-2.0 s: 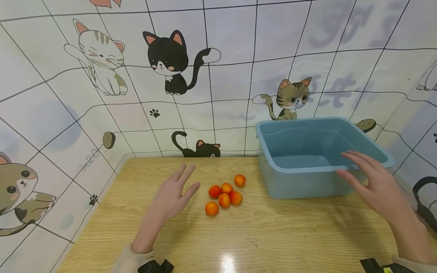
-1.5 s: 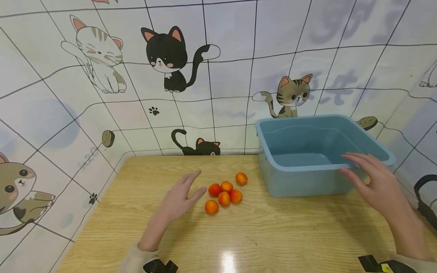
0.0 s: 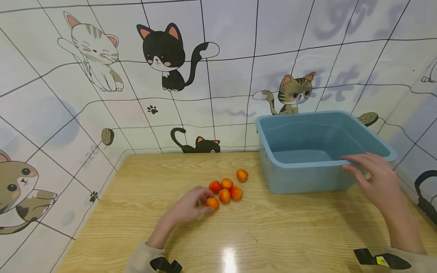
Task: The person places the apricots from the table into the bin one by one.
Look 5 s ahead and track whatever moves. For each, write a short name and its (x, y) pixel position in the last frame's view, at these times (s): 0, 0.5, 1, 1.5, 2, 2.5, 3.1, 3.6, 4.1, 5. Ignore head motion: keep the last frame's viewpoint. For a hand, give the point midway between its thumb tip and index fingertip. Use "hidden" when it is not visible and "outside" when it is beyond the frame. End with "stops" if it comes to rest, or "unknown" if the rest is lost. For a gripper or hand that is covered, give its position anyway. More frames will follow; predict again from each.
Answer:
orange apricot: (212, 204) (211, 201) (213, 195) (217, 190) (228, 180) (239, 173) (248, 165) (257, 159) (263, 156) (278, 147)
left hand: (216, 205) (215, 204) (217, 198) (221, 191) (233, 182) (242, 174) (252, 166) (261, 159) (267, 156) (282, 147)

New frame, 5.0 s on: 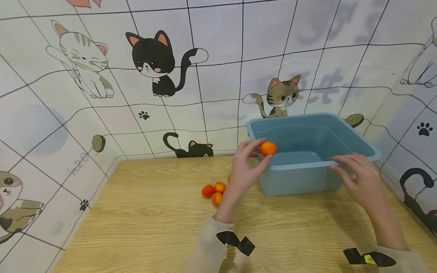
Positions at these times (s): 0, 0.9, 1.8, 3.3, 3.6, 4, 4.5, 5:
left hand: (272, 149) (280, 145) (271, 151) (239, 161) (232, 166) (223, 175) (213, 184) (212, 187)

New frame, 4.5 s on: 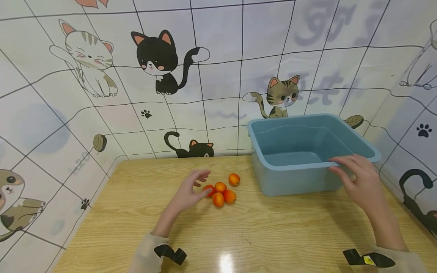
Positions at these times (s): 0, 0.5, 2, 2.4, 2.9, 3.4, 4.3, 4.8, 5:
red apricot: (209, 191) (209, 191) (207, 184) (209, 181) (214, 176) (222, 172) (241, 159) (255, 155) (261, 155)
left hand: (214, 181) (213, 185) (212, 184) (214, 181) (219, 176) (228, 172) (247, 159) (261, 154) (267, 153)

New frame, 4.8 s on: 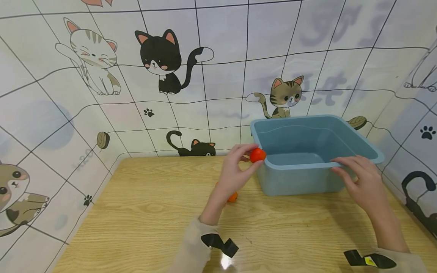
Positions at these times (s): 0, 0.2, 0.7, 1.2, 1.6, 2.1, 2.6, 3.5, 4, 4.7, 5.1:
red apricot: (257, 155) (264, 155) (273, 153) (277, 153) (273, 156) (269, 160) stops
left hand: (264, 155) (270, 154) (280, 152) (283, 153) (284, 152) (282, 153) (274, 156) (252, 162) (242, 168) (229, 182) (226, 186)

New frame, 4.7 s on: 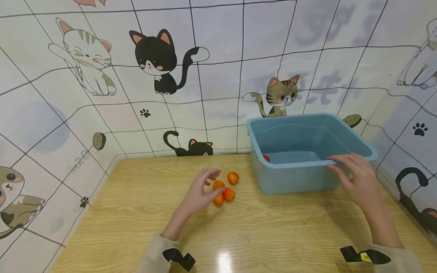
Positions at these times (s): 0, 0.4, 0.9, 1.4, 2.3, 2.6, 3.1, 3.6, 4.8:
orange apricot: (218, 199) (218, 199) (218, 199) (218, 199) (218, 198) (217, 197) (217, 194) (221, 187) (242, 163)
left hand: (226, 181) (223, 186) (224, 192) (224, 198) (224, 199) (224, 198) (225, 196) (228, 188) (249, 163)

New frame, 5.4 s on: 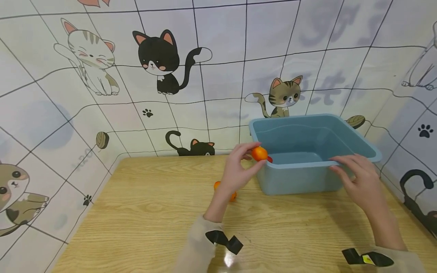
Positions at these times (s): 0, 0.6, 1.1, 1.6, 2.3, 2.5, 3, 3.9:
orange apricot: (259, 154) (272, 152) hidden hidden hidden hidden hidden hidden
left hand: (267, 154) (279, 151) (280, 151) (278, 152) (270, 159) (264, 162) (251, 167) (233, 175)

